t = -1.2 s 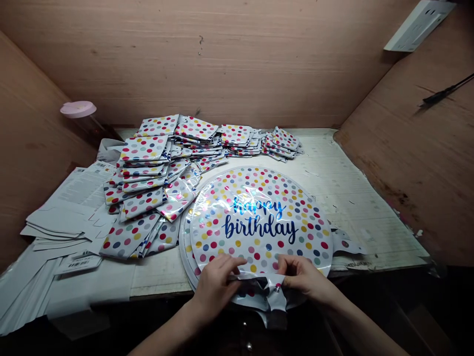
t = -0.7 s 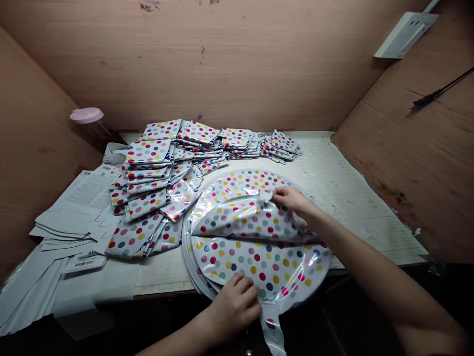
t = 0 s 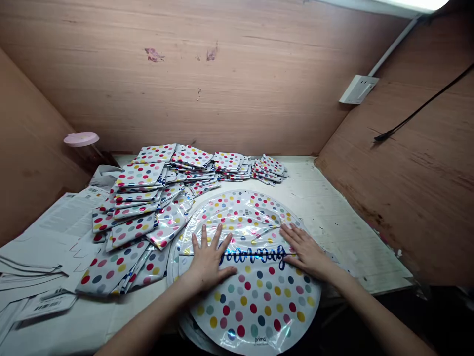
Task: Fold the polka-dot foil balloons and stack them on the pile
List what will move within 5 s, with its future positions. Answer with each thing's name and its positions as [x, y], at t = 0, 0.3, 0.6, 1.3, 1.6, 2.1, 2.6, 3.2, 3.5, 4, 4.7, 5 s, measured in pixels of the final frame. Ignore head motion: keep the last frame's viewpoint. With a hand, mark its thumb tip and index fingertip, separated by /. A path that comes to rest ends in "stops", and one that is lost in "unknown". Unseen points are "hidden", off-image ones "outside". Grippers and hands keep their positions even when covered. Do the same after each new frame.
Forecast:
polka-dot birthday foil balloon: [250, 235] [250, 229] [247, 218] [245, 204] [244, 200] [248, 148] [321, 266] [247, 270] [241, 239] [241, 245] [240, 264] [242, 281]
left hand: [238, 270]/[233, 235] [218, 251]/[221, 227] [191, 236]/[203, 228] [208, 199]/[204, 192] [254, 220]/[256, 204] [240, 145]/[236, 147] [272, 229]/[295, 232] [231, 283]/[242, 276] [223, 259]/[226, 260] [224, 254]/[223, 246] [228, 282]/[243, 270] [222, 287]/[233, 282]
right hand: [283, 261]/[276, 234] [295, 245]/[283, 241] [300, 237]/[290, 231] [276, 199]/[277, 197] [277, 197]/[279, 195] [257, 228]/[258, 212] [290, 232]/[289, 223] [263, 288]/[254, 282] [258, 247]/[259, 259] [223, 229]/[224, 213] [260, 297]/[248, 276] [265, 308]/[251, 287]

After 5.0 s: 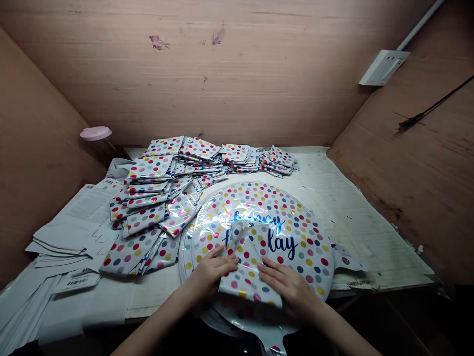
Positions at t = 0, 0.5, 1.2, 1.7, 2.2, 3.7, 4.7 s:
polka-dot birthday foil balloon: [249, 268] [246, 239] [242, 240] [136, 223] stops
polka-dot birthday foil balloon: [265, 237] [265, 237] [265, 237] [265, 237] [265, 237] [258, 211] [253, 210]
left hand: [230, 273]/[240, 269] [227, 236]/[223, 227] [230, 239]/[228, 234] [126, 222]/[115, 222] [174, 230]/[166, 215] [246, 247]/[242, 220] [203, 225]/[218, 216]
right hand: [272, 294]/[258, 274] [239, 244]/[233, 226] [231, 256]/[229, 225] [246, 283]/[240, 252] unknown

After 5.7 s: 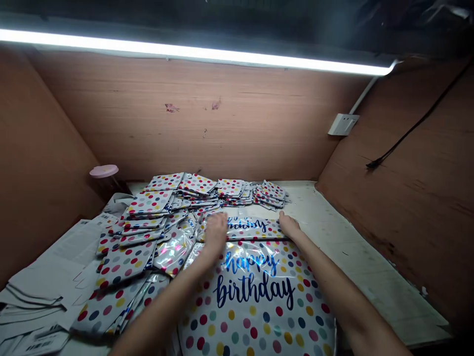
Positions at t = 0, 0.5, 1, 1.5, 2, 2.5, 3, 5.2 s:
polka-dot birthday foil balloon: [248, 226] [244, 214] [252, 274] [233, 298] [230, 263] [230, 266] [230, 319] [121, 272]
left hand: [229, 231]/[230, 218] [246, 208]/[243, 207] [239, 256]/[250, 251] [221, 305]/[230, 303] [217, 272]/[212, 265] [218, 271]/[219, 270] [216, 331]/[225, 334] [150, 256]/[146, 245]
right hand: [276, 220]/[279, 216] [267, 233]/[266, 224] unknown

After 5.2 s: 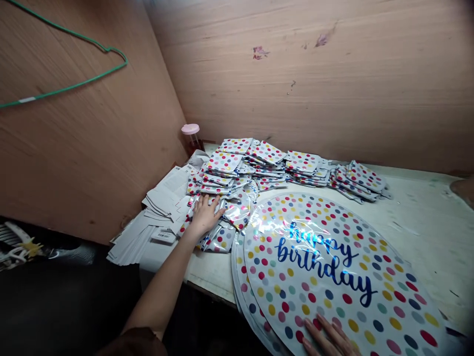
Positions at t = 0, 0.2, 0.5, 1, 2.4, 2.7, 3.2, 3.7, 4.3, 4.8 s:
polka-dot birthday foil balloon: [322, 262] [322, 262] [320, 263] [320, 260] [317, 226] [316, 231] [314, 229] [303, 268] [307, 264] [302, 260]
left hand: [222, 206]/[219, 196] [223, 205]/[217, 195] [290, 328]/[302, 301] [308, 355]/[313, 340] [292, 243]/[296, 236] [282, 232]/[288, 234] [263, 216]/[271, 218] [237, 257]/[257, 264] [248, 231]/[246, 230] [261, 231]/[254, 226]

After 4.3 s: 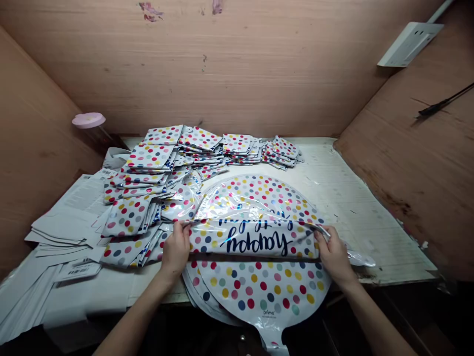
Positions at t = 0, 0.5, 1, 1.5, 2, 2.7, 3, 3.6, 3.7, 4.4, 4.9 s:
polka-dot birthday foil balloon: [254, 233] [252, 231] [248, 220] [261, 248] [256, 229] [257, 229] [248, 230] [246, 238] [246, 237] [244, 224] [235, 143]
left hand: [189, 227]/[188, 227] [200, 223]/[196, 219] [270, 259]/[263, 226] [260, 256]/[265, 236] [235, 242]/[238, 244] [234, 236]/[236, 226] [247, 259]/[242, 234] [227, 239]/[227, 247] [227, 235]/[226, 239] [226, 211]/[226, 211] [246, 145]/[242, 140]
right hand: [317, 232]/[316, 231] [316, 226]/[317, 225] [317, 227]/[321, 228] [291, 296]/[277, 283] [266, 257]/[258, 256] [240, 219]/[238, 198] [265, 261]/[251, 246] [263, 229]/[260, 232] [258, 220]/[261, 211] [257, 242]/[256, 218] unknown

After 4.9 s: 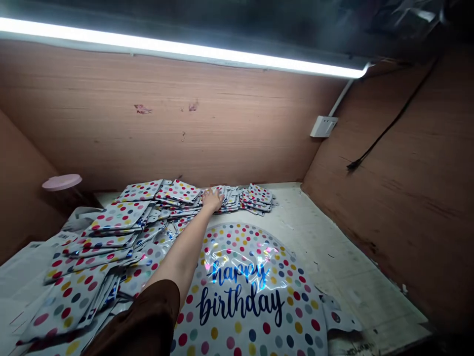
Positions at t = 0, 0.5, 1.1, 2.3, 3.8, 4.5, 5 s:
polka-dot birthday foil balloon: [241, 297] [244, 306] [221, 270] [233, 251] outside [213, 297] [221, 288]
left hand: [223, 196]/[219, 192] [230, 321]/[240, 286] outside/[232, 320] [176, 254]/[181, 251] [220, 342]/[234, 335] [200, 306]/[198, 308] [202, 298]/[199, 285]

